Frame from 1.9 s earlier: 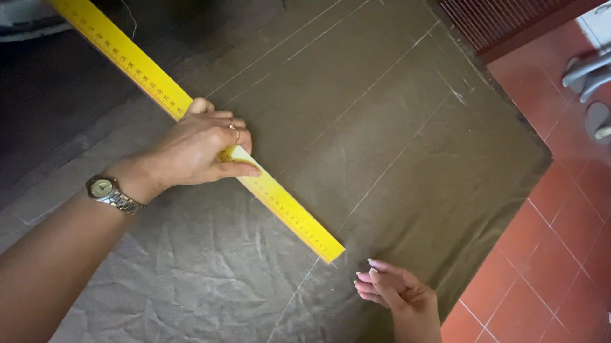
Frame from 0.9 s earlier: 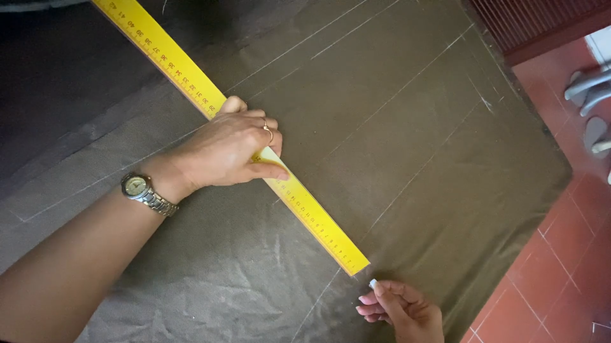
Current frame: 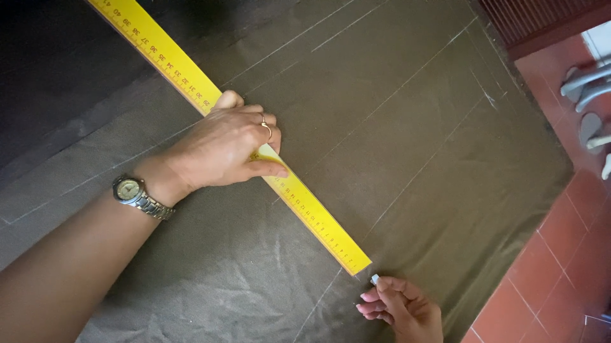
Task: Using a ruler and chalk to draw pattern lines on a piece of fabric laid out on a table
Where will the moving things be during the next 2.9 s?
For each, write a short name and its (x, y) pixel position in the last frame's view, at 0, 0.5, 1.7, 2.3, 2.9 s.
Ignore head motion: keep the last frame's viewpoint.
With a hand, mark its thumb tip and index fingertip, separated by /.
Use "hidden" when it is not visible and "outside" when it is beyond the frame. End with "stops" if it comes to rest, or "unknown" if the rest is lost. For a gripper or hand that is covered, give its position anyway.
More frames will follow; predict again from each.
small white tailor's chalk: (375, 279) (371, 278) (368, 277) (359, 276) (347, 288)
right hand: (381, 282)/(371, 288) (378, 278)/(367, 286) (373, 277)/(366, 287) (363, 273)/(359, 283) (348, 287)/(346, 299)

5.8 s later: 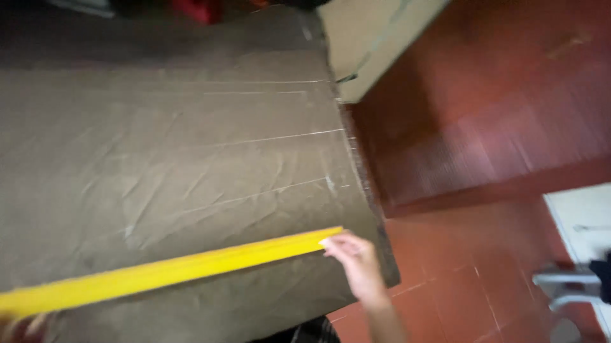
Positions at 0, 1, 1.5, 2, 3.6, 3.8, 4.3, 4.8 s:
yellow ruler: (181, 270) (231, 235) (233, 235) (232, 234) (243, 227) (237, 230) (231, 235) (229, 228)
small white tailor's chalk: (326, 243) (367, 196) (366, 193) (363, 194) (363, 194) (363, 193) (361, 191) (353, 185)
right hand: (325, 244)/(324, 243) (367, 196)/(367, 193) (364, 193)/(365, 192) (363, 195)/(364, 194) (365, 195)/(367, 193) (362, 196)/(365, 192) (361, 192)/(363, 190) (349, 184)/(351, 181)

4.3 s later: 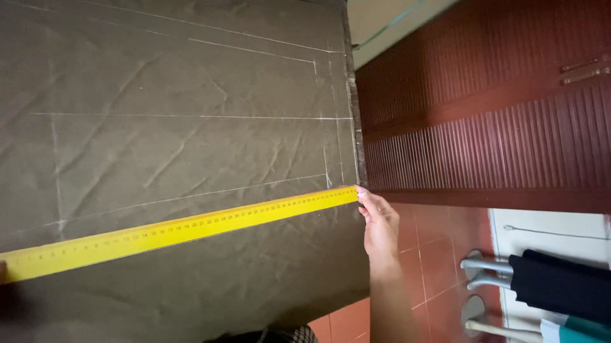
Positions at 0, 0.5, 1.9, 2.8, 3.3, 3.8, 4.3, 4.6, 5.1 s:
yellow ruler: (202, 226) (204, 224) (205, 220) (204, 216) (205, 219) (206, 219) (198, 220) (198, 220) (227, 217)
small white tailor's chalk: (361, 193) (356, 188) hidden hidden hidden hidden hidden (379, 171) (390, 187)
right hand: (361, 195)/(362, 192) (353, 186)/(354, 183) (68, 220)/(77, 226) (271, 189)/(273, 193) (260, 192)/(265, 197) (336, 179)/(342, 184) (329, 181)/(338, 185) (382, 171)/(384, 175) (394, 188)/(389, 182)

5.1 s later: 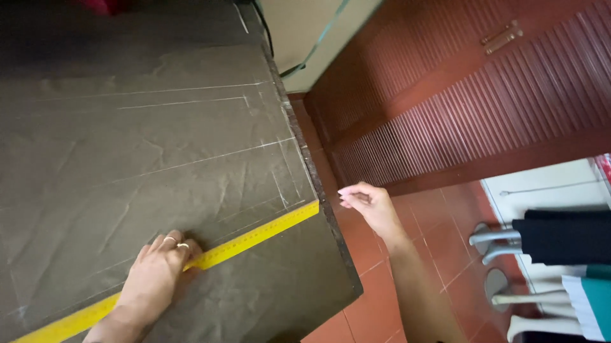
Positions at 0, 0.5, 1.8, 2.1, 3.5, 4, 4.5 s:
yellow ruler: (191, 266) (198, 253) (191, 252) (192, 256) outside outside outside
small white tailor's chalk: (342, 197) (342, 192) hidden hidden (174, 342) (159, 330) hidden
left hand: (194, 272)/(195, 263) (218, 250)/(209, 245) (220, 245)/(204, 243) (220, 248)/(204, 243) outside outside outside
right hand: (345, 197)/(340, 193) (342, 191)/(341, 190) (312, 201)/(314, 201) (331, 189)/(334, 194) (180, 335)/(165, 341) (163, 328)/(164, 331) unknown

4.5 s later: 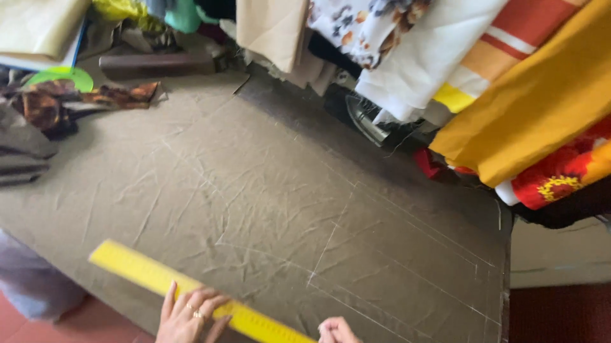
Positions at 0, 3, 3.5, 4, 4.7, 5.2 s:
yellow ruler: (218, 307) (199, 258) (162, 255) (194, 194) (230, 187) (230, 186)
small white tailor's chalk: hidden (278, 253) (282, 253) (319, 246) (304, 248) (301, 248)
left hand: (229, 313)/(226, 296) (145, 242)/(160, 234) (132, 254)/(150, 240) (142, 253)/(138, 226) (209, 231)/(208, 198) (208, 230)/(207, 198)

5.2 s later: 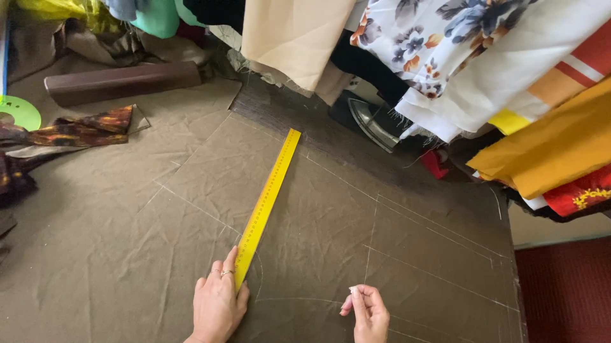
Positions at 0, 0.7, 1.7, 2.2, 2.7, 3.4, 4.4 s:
yellow ruler: (255, 230) (255, 231) (261, 227) (257, 222) (257, 223) (254, 223) (256, 216)
small white tailor's chalk: (353, 290) (349, 289) (303, 127) stops
left hand: (241, 286)/(232, 249) (243, 292)/(229, 261) unknown
right hand: (356, 292)/(351, 292) (350, 288)/(346, 290) (303, 128)/(302, 128) stops

